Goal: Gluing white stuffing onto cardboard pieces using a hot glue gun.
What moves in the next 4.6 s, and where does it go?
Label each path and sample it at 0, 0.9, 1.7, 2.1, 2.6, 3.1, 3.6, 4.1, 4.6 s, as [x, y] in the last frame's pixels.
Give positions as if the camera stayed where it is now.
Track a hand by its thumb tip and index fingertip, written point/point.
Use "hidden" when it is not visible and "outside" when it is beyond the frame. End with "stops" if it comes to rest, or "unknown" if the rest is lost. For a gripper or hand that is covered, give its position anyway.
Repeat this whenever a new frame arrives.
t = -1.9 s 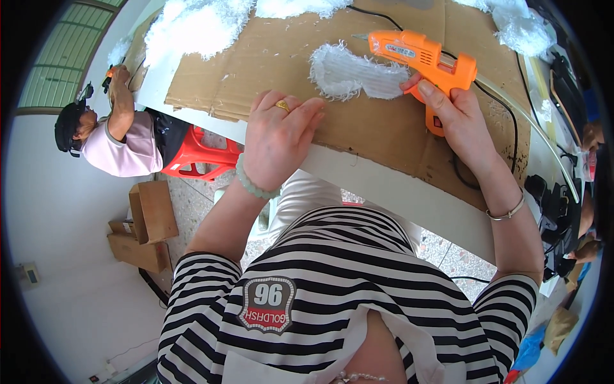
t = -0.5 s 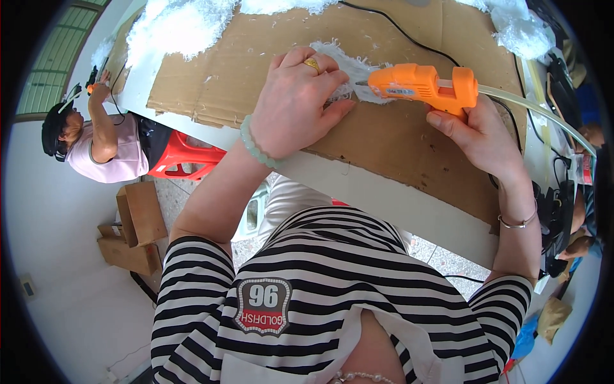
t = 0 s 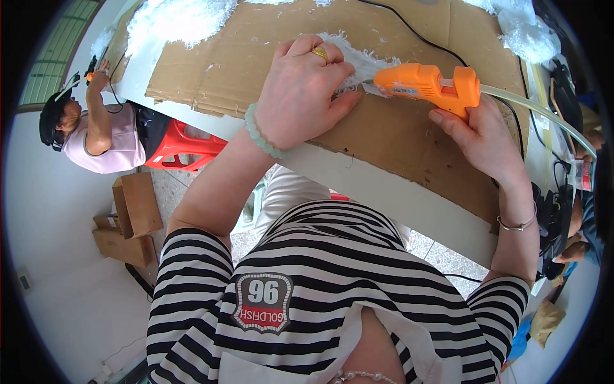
orange hot glue gun: [431, 84] [444, 88] [436, 89] [447, 92] [453, 92] [456, 91] [442, 94] [457, 91] [456, 92]
white furry fabric piece: [357, 67] [363, 68] [364, 69] [366, 71] [370, 70] [375, 75] [378, 72] stops
left hand: [348, 94]/[349, 72] [358, 94]/[348, 74] [359, 94]/[347, 78] [358, 90]/[347, 76] [358, 75]/[346, 68] [359, 80]/[360, 69] [368, 91]/[365, 80] [365, 83]/[362, 80] [370, 87]/[360, 81]
right hand: [437, 115]/[442, 97] [447, 119]/[458, 107] [445, 120]/[447, 99] [455, 124]/[463, 111] [464, 119]/[466, 103] [462, 122]/[466, 107] [453, 126]/[458, 112] [473, 126]/[471, 103] [474, 127]/[467, 99]

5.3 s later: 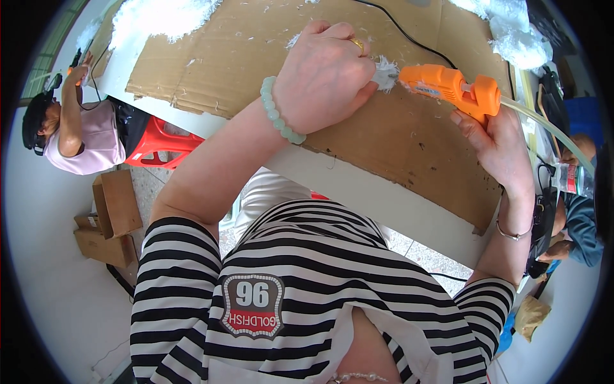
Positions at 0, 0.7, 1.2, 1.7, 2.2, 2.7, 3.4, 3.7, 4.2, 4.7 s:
orange hot glue gun: [453, 86] [448, 81] [448, 92] [446, 93] [447, 94] [508, 63] [498, 65] [496, 64] [493, 60] [493, 59]
white furry fabric piece: [380, 72] [379, 72] [378, 73] [378, 73] [379, 73] [362, 76] [384, 69] [357, 72] [369, 67] [371, 75]
left hand: [364, 83]/[355, 77] [365, 85]/[353, 77] [363, 89]/[349, 80] [364, 88]/[350, 79] [362, 90]/[354, 80] [360, 92]/[357, 75] [380, 78]/[379, 78] [356, 71]/[359, 68] [358, 52]/[357, 51] [393, 59]/[382, 46]
right hand: [462, 119]/[463, 90] [455, 112]/[459, 87] [458, 122]/[458, 103] [456, 120]/[458, 103] [458, 129]/[460, 109] [500, 74]/[482, 74] [487, 64]/[473, 64] [483, 62]/[470, 62] stops

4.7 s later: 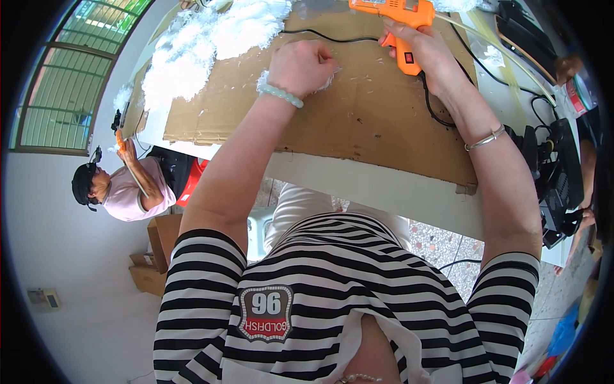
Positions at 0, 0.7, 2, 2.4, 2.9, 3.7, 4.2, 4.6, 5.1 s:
white furry fabric piece: [323, 84] [313, 81] [309, 85] [304, 78] [293, 88] [289, 81] [298, 78] [296, 79] [293, 82]
left hand: [333, 63]/[323, 57] [320, 57]/[312, 61] [313, 68]/[317, 70] [314, 78]/[315, 71] [312, 69]/[317, 67] [296, 55]/[301, 43] [297, 83]/[299, 62] [293, 87]/[296, 65] [290, 75]/[292, 64]

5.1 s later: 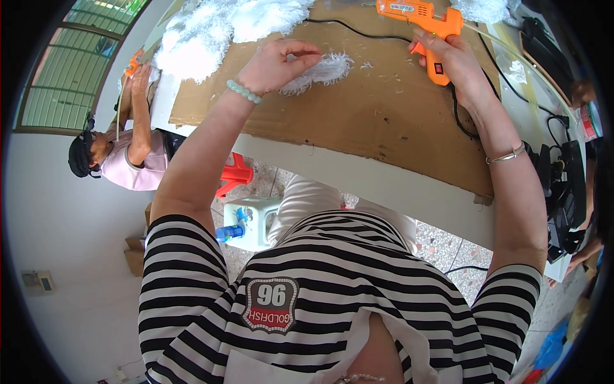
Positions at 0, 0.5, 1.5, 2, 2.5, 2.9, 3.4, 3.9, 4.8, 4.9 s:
white furry fabric piece: [314, 74] [325, 65] [333, 66] [313, 72] stops
left hand: [312, 66]/[314, 55] [328, 72]/[332, 52] [320, 71]/[329, 68] [296, 68]/[316, 66] [286, 63]/[301, 56] [249, 70]/[259, 61] [258, 77]/[268, 64] [259, 60]/[274, 46] [275, 63]/[295, 57] [275, 60]/[296, 52]

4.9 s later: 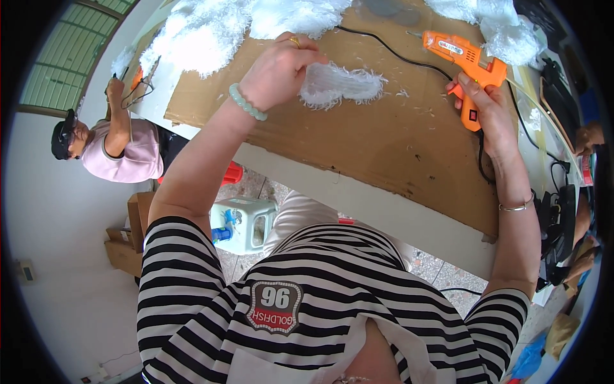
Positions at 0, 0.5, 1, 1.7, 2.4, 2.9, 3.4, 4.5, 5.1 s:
orange hot glue gun: [471, 61] [472, 64] [471, 62] [470, 62] [487, 50] [353, 31] [350, 41] [345, 40] [341, 39]
white furry fabric piece: [340, 84] [344, 88] [336, 83] [336, 82] [338, 76] [326, 89] [320, 97] [318, 95] [315, 89]
left hand: [300, 66]/[326, 61] [316, 67]/[341, 70] [313, 74]/[317, 56] [310, 78]/[318, 57] [306, 72]/[311, 67] [303, 82]/[308, 81] [298, 94]/[302, 92] [298, 90]/[303, 88] [286, 82]/[286, 81]
right hand: [462, 75]/[453, 79] [461, 75]/[453, 81] [460, 74]/[452, 80] [459, 75]/[452, 80] [469, 60]/[455, 57] [336, 45]/[333, 47] [330, 57]/[327, 63] [325, 58]/[322, 64] [322, 57]/[321, 64]

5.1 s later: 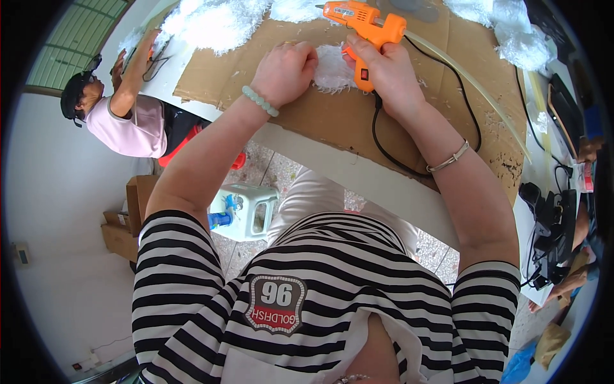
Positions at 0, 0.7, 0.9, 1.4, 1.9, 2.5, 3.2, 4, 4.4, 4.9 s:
orange hot glue gun: [368, 23] [365, 24] [365, 26] outside outside [469, 13] [451, 12] [434, 5] stops
white furry fabric piece: [337, 69] [344, 70] [344, 70] [344, 70] [344, 70] [332, 42] hidden hidden hidden hidden
left hand: [310, 59]/[309, 59] [211, 92]/[218, 86] [225, 92]/[227, 90] [234, 93]/[232, 105] [312, 56]/[301, 44] [312, 23]/[315, 10] [185, 9]/[184, 15] [286, 25]/[291, 20] [313, 5]/outside outside
right hand: [350, 36]/[347, 44] [350, 42]/[348, 44] [352, 41]/[349, 44] outside outside [451, 12]/[444, 13] [437, 15]/[431, 15] [418, 10]/[415, 11] stops

